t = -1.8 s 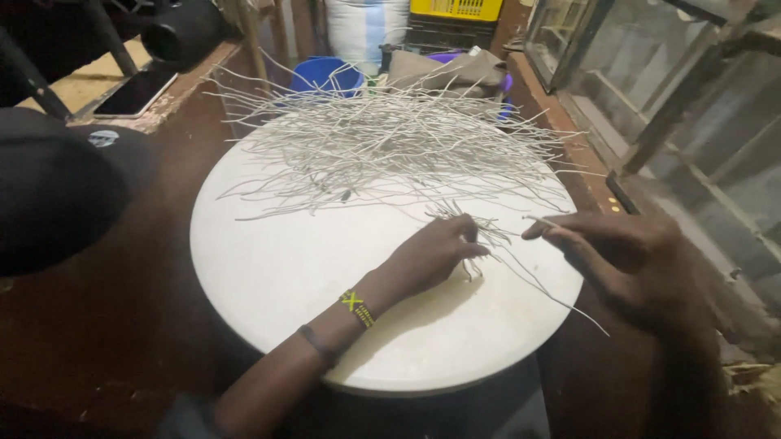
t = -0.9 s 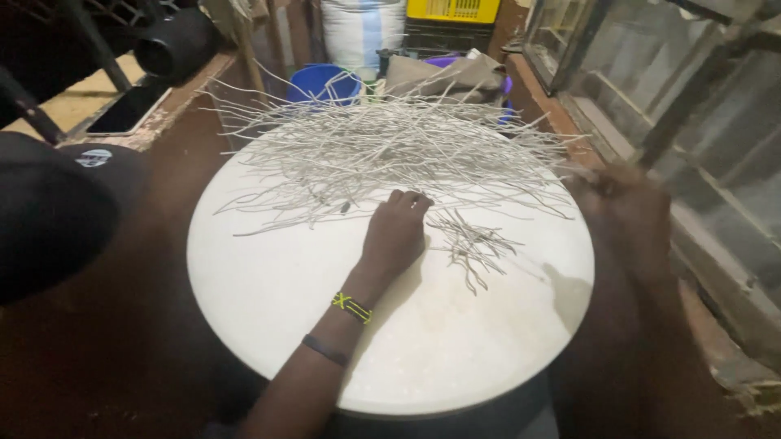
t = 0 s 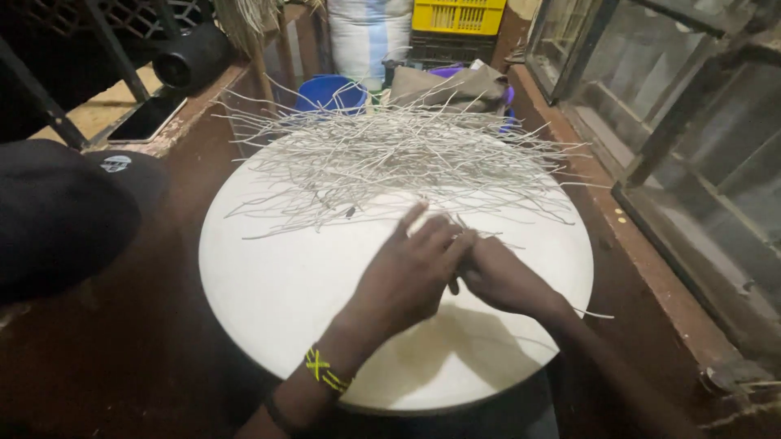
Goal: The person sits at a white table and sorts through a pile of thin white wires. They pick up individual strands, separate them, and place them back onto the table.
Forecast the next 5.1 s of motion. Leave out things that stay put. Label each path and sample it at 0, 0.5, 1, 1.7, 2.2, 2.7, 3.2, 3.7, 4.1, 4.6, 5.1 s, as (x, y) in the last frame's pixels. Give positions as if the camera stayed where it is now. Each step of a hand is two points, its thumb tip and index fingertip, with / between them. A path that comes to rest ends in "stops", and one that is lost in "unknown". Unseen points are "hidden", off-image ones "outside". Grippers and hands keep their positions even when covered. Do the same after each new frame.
long thin white wire: (512, 278) (472, 255) (465, 262) (456, 261) (445, 239) (438, 283) (443, 271) (448, 279) (474, 278) (464, 260) (466, 348)
left hand: (440, 269)/(473, 231) (402, 251)/(404, 253) (428, 256)/(414, 264) (428, 242)/(444, 266) (436, 245)/(431, 244) (399, 277)/(409, 282) (403, 264)/(405, 267) (407, 265)/(415, 273) (444, 269)/(452, 290) (437, 260)/(442, 269) (402, 349)/(431, 349)
right hand: (451, 253)/(442, 263) (458, 249)/(446, 252) (454, 262)/(441, 265) (451, 247)/(440, 235) (472, 249)/(449, 231) (451, 279)/(426, 281) (457, 267)/(429, 273) (458, 284)/(433, 271) (473, 283)/(444, 269) (468, 266)/(449, 265) (494, 341)/(460, 364)

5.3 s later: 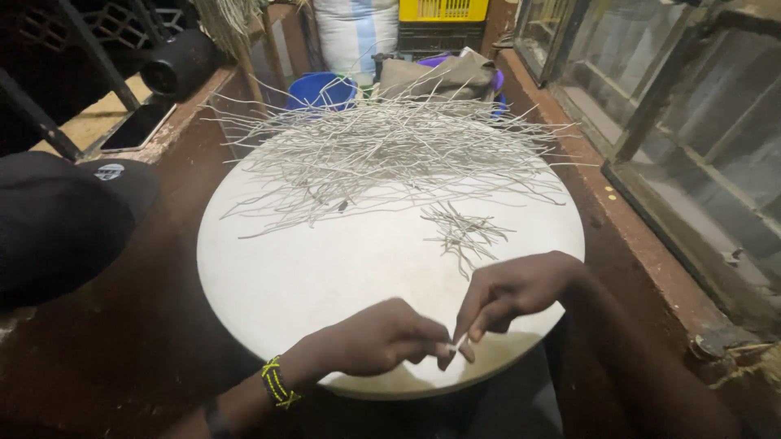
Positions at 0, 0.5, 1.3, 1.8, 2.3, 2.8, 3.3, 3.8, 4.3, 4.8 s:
long thin white wire: (461, 343) (441, 256) (431, 317) (426, 287) (429, 260) (434, 239) (437, 223) (434, 315) (432, 225) (545, 312)
left hand: (447, 353)/(440, 368) (431, 254)/(431, 285) (436, 310)/(424, 343) (424, 277)/(420, 303) (403, 256)/(403, 270) (413, 234)/(420, 240) (420, 232)/(431, 229) (407, 310)/(399, 321) (416, 230)/(415, 231) (432, 230)/(452, 222)
right hand: (474, 342)/(467, 360) (445, 263)/(426, 265) (412, 320)/(442, 343) (426, 286)/(418, 301) (441, 264)/(421, 258) (440, 248)/(429, 230) (464, 241)/(438, 217) (456, 306)/(444, 323) (442, 244)/(428, 218) (540, 246)/(512, 246)

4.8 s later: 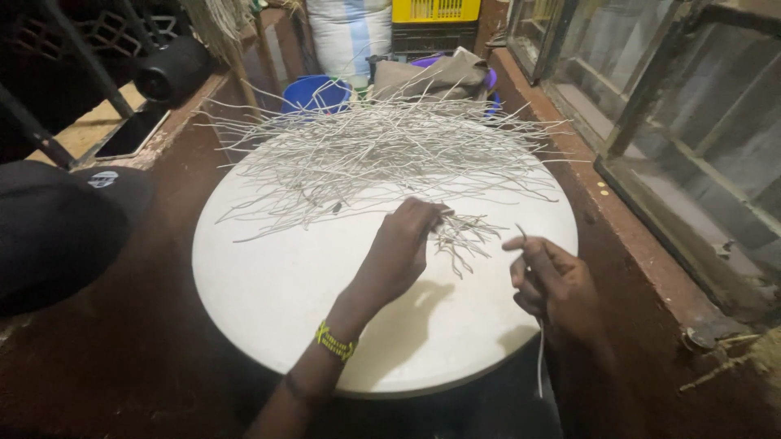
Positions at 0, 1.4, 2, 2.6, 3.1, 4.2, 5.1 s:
long thin white wire: (538, 305) (406, 268) (424, 276) (430, 270) (411, 295) (396, 328) (415, 243)
left hand: (426, 227)/(446, 218) (372, 273)/(378, 278) (398, 282)/(404, 288) (413, 287)/(426, 305) (376, 309)/(391, 302) (343, 341)/(365, 341) (404, 262)/(418, 266)
right hand: (532, 239)/(505, 241) (413, 271)/(400, 266) (438, 283)/(430, 288) (435, 276)/(419, 267) (429, 310)/(409, 303) (449, 324)/(409, 330) (424, 258)/(411, 250)

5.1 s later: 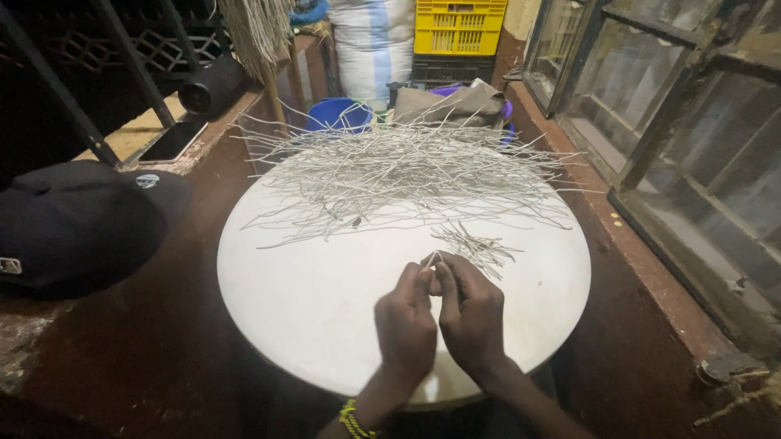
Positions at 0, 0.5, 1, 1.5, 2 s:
long thin white wire: (434, 255) (438, 262) (438, 330) (432, 303) (442, 242)
left hand: (424, 272)/(436, 277) (430, 282)/(429, 293) (389, 347)/(408, 347) (404, 317)/(417, 330) (446, 264)/(441, 260)
right hand: (443, 270)/(430, 261) (461, 296)/(438, 258) (491, 329)/(459, 349) (455, 308)/(435, 305) (456, 261)/(451, 235)

